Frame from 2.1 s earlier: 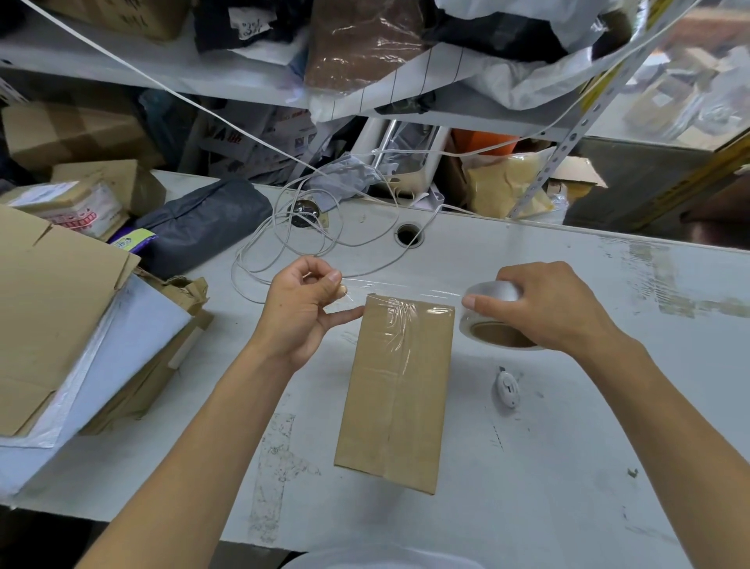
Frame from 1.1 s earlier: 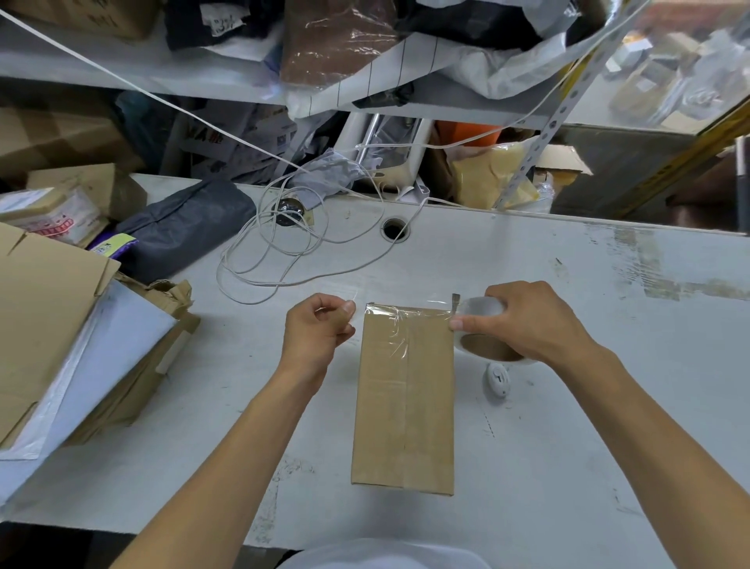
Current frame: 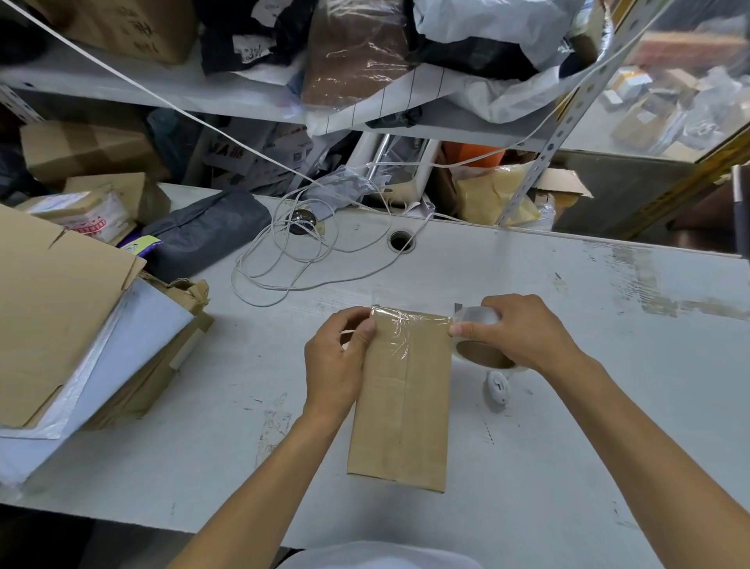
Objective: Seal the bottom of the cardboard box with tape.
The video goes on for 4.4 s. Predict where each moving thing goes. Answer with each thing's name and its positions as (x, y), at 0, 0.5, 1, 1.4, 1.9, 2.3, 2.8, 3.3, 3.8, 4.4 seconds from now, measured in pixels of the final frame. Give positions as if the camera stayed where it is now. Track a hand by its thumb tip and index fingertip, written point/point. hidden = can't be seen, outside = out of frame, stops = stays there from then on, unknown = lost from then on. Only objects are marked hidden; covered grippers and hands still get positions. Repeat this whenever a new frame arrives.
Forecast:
small brown cardboard box: (401, 395) (398, 399) (403, 412) (412, 418) (422, 429) (427, 435) (427, 434) (422, 431) (425, 434) (433, 444)
roll of clear tape: (487, 339) (483, 346) (488, 353) (489, 360) (494, 373) (494, 378) (494, 378) (494, 378) (488, 373) (524, 380)
small white oval cutter: (498, 388) (498, 388) (498, 388) (498, 388) (498, 388) (499, 377) (522, 324) (460, 338) (482, 338) (549, 377)
left hand: (372, 318)/(375, 311) (392, 338)/(396, 329) (448, 383)/(441, 316) (448, 390)/(450, 322) (451, 391)/(452, 324) (453, 393)/(453, 323) (453, 393)/(453, 323) (450, 391)/(452, 324) (451, 393)/(451, 324) (454, 396)/(452, 326)
right hand: (446, 320)/(486, 330) (447, 323)/(484, 334) (460, 355)/(475, 325) (451, 362)/(468, 338) (457, 373)/(475, 317) (497, 386)/(512, 379) (533, 334)/(538, 330) (476, 345)/(473, 341) (498, 349)/(498, 344) (564, 385)/(572, 392)

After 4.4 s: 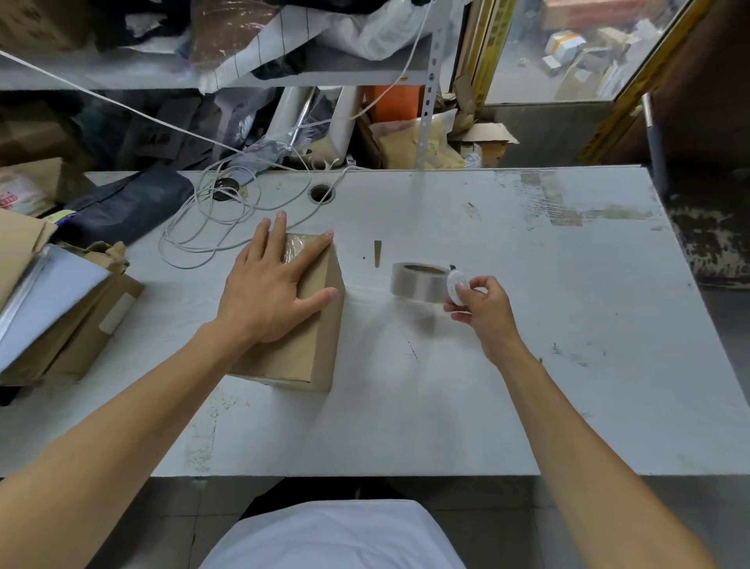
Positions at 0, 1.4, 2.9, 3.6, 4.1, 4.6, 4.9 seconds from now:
small brown cardboard box: (293, 311) (290, 352) (281, 316) (285, 317) (277, 301) (281, 307) (283, 311)
roll of clear tape: (422, 283) (432, 330) stops
small white oval cutter: (458, 287) (491, 296) stops
left hand: (333, 287)/(328, 227) (277, 290)/(251, 262) (280, 274)/(284, 277) (281, 284)/(288, 268) (284, 270)/(282, 262) (280, 277)/(282, 264) (282, 283)/(282, 267)
right hand: (460, 283)/(466, 287) (322, 285)/(331, 274) (299, 273)/(314, 285) (304, 276)/(315, 276) (309, 270)/(300, 257) (306, 273)/(304, 277) (298, 284)/(301, 277)

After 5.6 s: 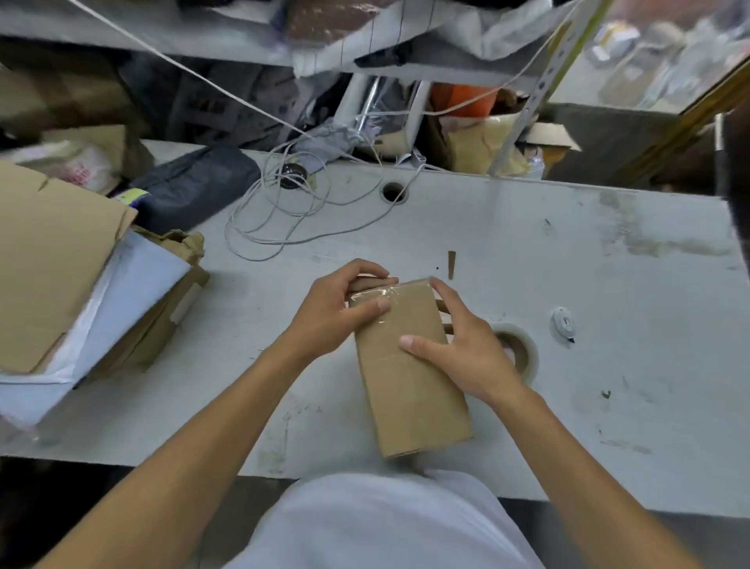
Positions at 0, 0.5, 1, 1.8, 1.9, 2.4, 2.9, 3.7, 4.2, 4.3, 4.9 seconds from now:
small brown cardboard box: (410, 366) (384, 338) (368, 344) (390, 339) (391, 340) (402, 353) (416, 352) (412, 343) stops
roll of clear tape: (510, 355) (510, 355) (510, 355) (510, 355) (499, 357) (497, 352) (511, 316) (494, 305) (485, 306) (488, 307) (476, 308)
left hand: (386, 303)/(386, 276) (356, 349)/(348, 277) (372, 365)/(357, 289) (388, 349)/(392, 268) (389, 350)/(391, 269) (401, 360)/(387, 293) (413, 351)/(408, 299) (490, 311)/(494, 300) (473, 304)/(467, 291) (469, 301)/(453, 273) (466, 315)/(485, 276)
right hand: (398, 337)/(429, 273) (394, 340)/(455, 276) (379, 319)/(414, 262) (543, 371)/(535, 368) (541, 379)/(526, 364) (487, 393)/(490, 380) (548, 327)/(541, 335) (567, 314)/(525, 307) (495, 373)/(490, 346) (498, 371)/(494, 343) (517, 346)/(519, 325)

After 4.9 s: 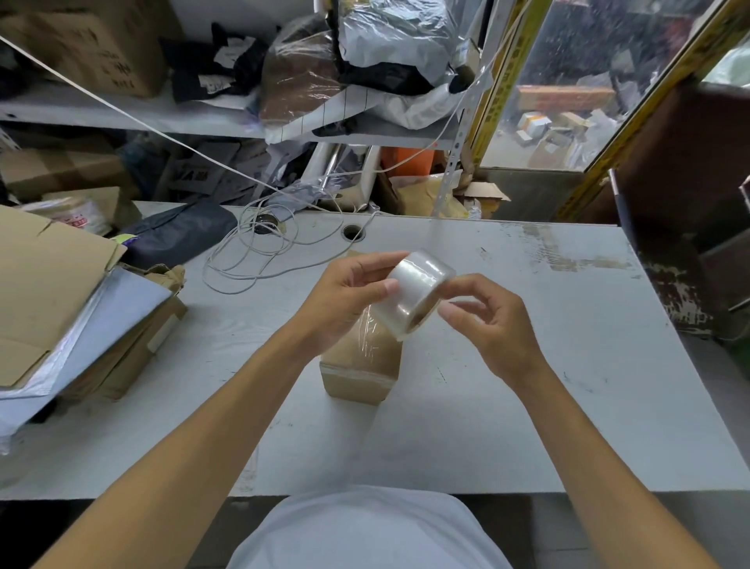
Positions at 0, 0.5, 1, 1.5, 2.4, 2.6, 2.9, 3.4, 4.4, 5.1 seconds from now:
roll of clear tape: (412, 294) (425, 306) (424, 284) (424, 286) (434, 326) (434, 308) (433, 292) (444, 296) (414, 302) (434, 291)
left hand: (395, 284)/(409, 257) (393, 275)/(411, 264) (427, 289)/(401, 263) (396, 280)/(391, 287) (407, 291)/(389, 281) (401, 285)/(381, 286) (395, 277)/(389, 281) (358, 253)/(357, 256) (380, 274)/(367, 268) (356, 246)/(341, 240)
right hand: (438, 307)/(438, 291) (425, 307)/(442, 278) (402, 296)/(437, 264) (395, 306)/(430, 272) (427, 294)/(416, 278) (426, 306)/(427, 268) (412, 307)/(426, 260) (419, 298)/(434, 269) (396, 286)/(406, 265) (406, 274)/(421, 253)

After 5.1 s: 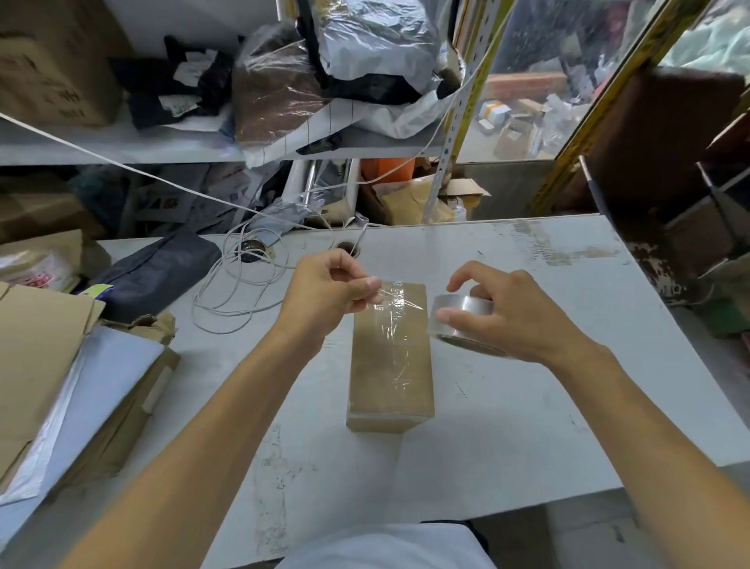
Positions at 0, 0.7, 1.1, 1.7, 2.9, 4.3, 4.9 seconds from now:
roll of clear tape: (471, 324) (477, 298) (464, 292) (459, 298) (453, 300) (449, 319) (446, 318)
left hand: (379, 283)/(364, 280) (357, 268)/(344, 266) (351, 266)/(341, 265) (350, 275)/(343, 279) (350, 280)/(342, 282) (375, 301)/(363, 278) (371, 302)/(367, 278)
right hand: (439, 309)/(449, 283) (440, 282)/(458, 273) (422, 278)/(445, 272) (418, 282)/(438, 279) (415, 281)/(430, 286) (447, 312)/(448, 304) (518, 326)/(516, 316)

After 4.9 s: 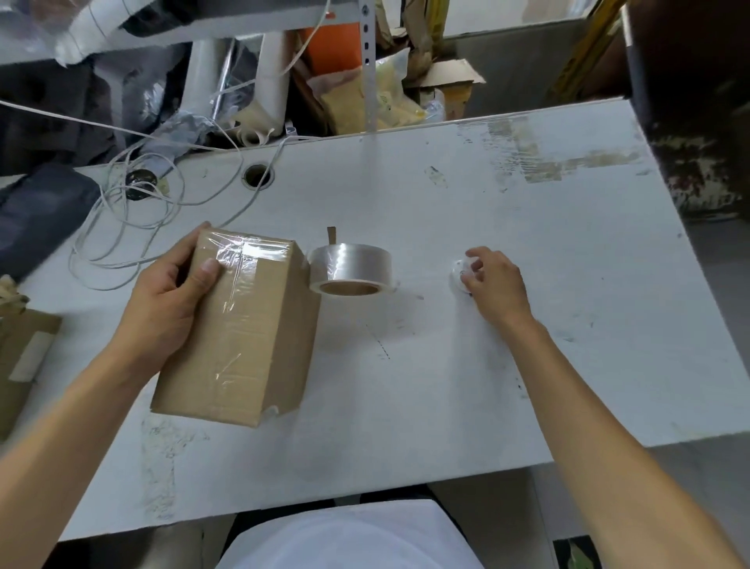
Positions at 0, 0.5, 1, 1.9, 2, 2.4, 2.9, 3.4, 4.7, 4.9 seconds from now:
small brown cardboard box: (240, 326) (237, 329) (239, 328) (240, 328) (241, 327) (240, 328) (263, 374) (288, 424) (307, 430) (310, 429)
roll of clear tape: (350, 270) (350, 270) (350, 270) (362, 265) (388, 275) stops
small white oval cutter: (464, 275) (442, 261) (345, 243) (390, 256) (423, 251) (441, 277) (427, 296) hidden hidden hidden
left hand: (216, 261)/(216, 226) (217, 260)/(214, 223) (217, 262)/(213, 225) (215, 261)/(214, 227) (215, 263)/(217, 230) (215, 265)/(223, 235) (233, 308)/(214, 274) (246, 359)/(222, 321) (265, 358)/(248, 362) (259, 349)/(249, 365)
right hand: (466, 271)/(466, 257) (424, 263)/(441, 247) (357, 220)/(345, 228) (393, 255)/(388, 242) (423, 251)/(426, 247) (448, 262)/(460, 272) (298, 294)/(329, 291) (314, 334)/(315, 314) (291, 352)/(299, 342) (294, 347)/(302, 345)

